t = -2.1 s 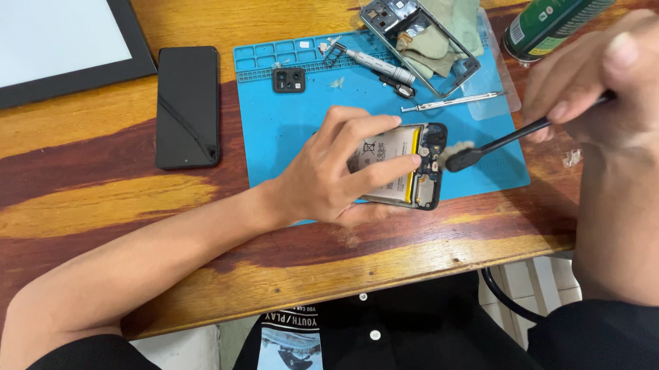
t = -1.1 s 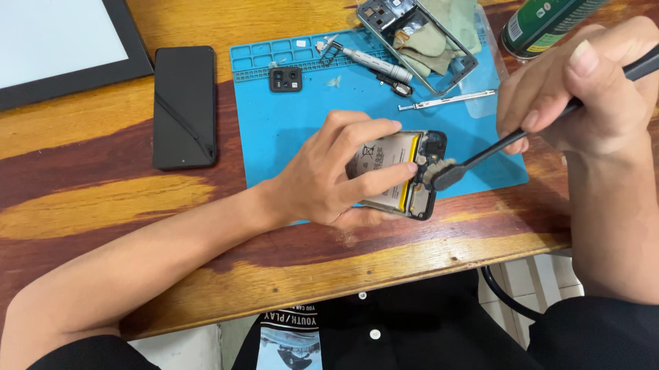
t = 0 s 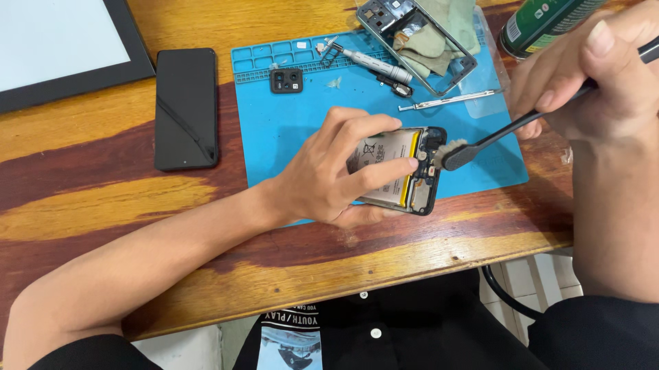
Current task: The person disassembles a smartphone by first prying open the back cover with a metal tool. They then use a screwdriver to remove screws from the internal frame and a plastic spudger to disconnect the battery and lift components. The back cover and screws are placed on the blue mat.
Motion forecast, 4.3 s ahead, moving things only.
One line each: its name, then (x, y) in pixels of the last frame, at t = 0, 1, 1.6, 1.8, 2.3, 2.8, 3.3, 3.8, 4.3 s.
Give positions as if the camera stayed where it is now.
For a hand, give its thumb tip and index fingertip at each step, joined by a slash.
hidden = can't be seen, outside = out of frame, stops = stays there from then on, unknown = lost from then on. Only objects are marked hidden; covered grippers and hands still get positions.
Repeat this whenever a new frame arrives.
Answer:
opened smartphone with exposed battery: (381, 166) (386, 171) (371, 156) (364, 157) (360, 154) (360, 152) (358, 152) stops
black long-handled brush: (556, 105) (547, 120) (537, 68) (524, 77) (505, 85) (484, 90) (485, 93) (524, 85) (490, 137)
left hand: (396, 217)/(411, 167) (395, 219)/(422, 178) (400, 196)/(406, 126) (396, 199)/(392, 125) (398, 185)/(388, 135) (394, 181)/(400, 141) (392, 181)/(397, 144) (392, 183)/(397, 144) (390, 176)/(391, 120)
right hand: (605, 42)/(560, 106) (589, 59)/(557, 120) (525, 17)/(520, 80) (498, 38)/(491, 91) (465, 63)/(470, 99) (444, 81)/(452, 111) (452, 82)/(457, 105) (477, 66)/(490, 96) (441, 118)/(441, 113)

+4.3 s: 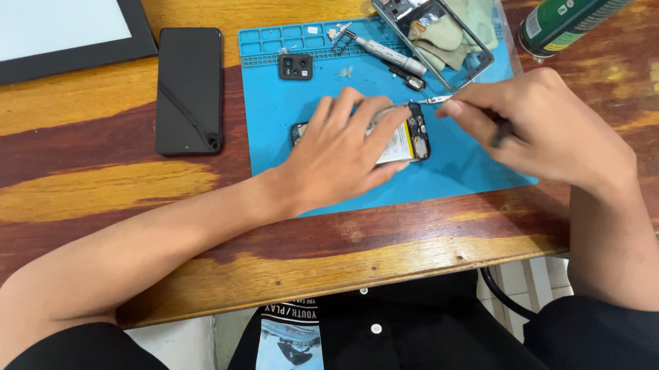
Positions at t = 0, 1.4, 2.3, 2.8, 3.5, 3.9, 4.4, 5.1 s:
opened smartphone with exposed battery: (362, 141) (377, 135) (377, 135) (376, 135) (377, 136) (376, 134) (375, 143) (364, 156)
black long-handled brush: (502, 132) (495, 123) (490, 125) (489, 126) (491, 130) (485, 130) (463, 130) (502, 93)
left hand: (398, 167)/(403, 109) (409, 170)/(405, 129) (408, 171)/(403, 129) (411, 171)/(403, 129) (412, 170)/(403, 130) (409, 168)/(405, 118) (399, 173)/(395, 98) (383, 187)/(363, 88)
right hand: (454, 110)/(454, 106) (449, 163)/(478, 162) (446, 157)/(468, 164) (445, 154)/(446, 155) (455, 153)/(445, 150) (450, 152)/(441, 147) (439, 144)/(444, 133) (466, 88)/(454, 96)

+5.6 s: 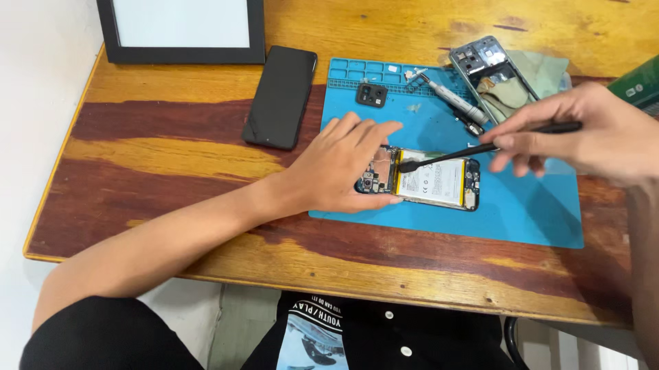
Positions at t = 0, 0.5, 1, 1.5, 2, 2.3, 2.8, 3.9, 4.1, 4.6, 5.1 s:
black long-handled brush: (492, 145) (480, 123) (477, 135) (457, 127) (485, 115) (471, 134) (486, 117) (454, 152) (461, 154) (456, 154) (453, 153)
left hand: (397, 200)/(399, 123) (387, 199)/(393, 132) (384, 198)/(388, 128) (388, 199)/(384, 119) (390, 198)/(383, 129) (389, 203)/(381, 137) (394, 202)/(375, 134) (389, 204)/(378, 137) (389, 204)/(380, 137) (388, 204)/(379, 137) (387, 204)/(379, 130)
right hand: (509, 134)/(493, 136) (483, 111)/(498, 110) (483, 116)/(517, 117) (460, 112)/(490, 119) (501, 103)/(528, 108) (480, 119)/(510, 121) (497, 98)/(523, 108) (459, 136)/(482, 140) (467, 135)/(490, 135) (459, 137)/(482, 139) (455, 141)/(479, 137)

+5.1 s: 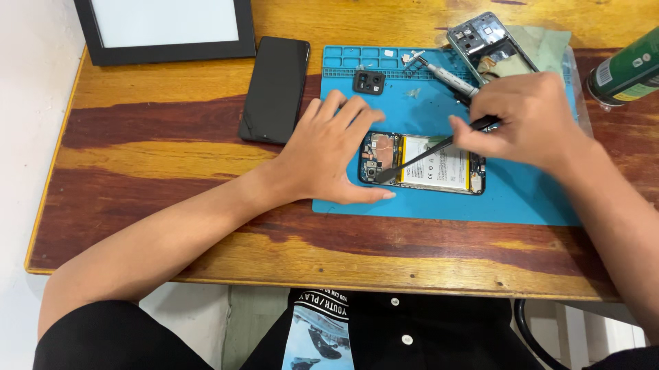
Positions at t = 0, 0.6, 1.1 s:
black long-handled brush: (455, 138) (491, 70) (469, 93)
left hand: (389, 196)/(376, 118) (393, 186)/(384, 154) (396, 187)/(391, 138)
right hand: (457, 125)/(482, 120) (504, 67)/(519, 68) (508, 124)/(516, 107)

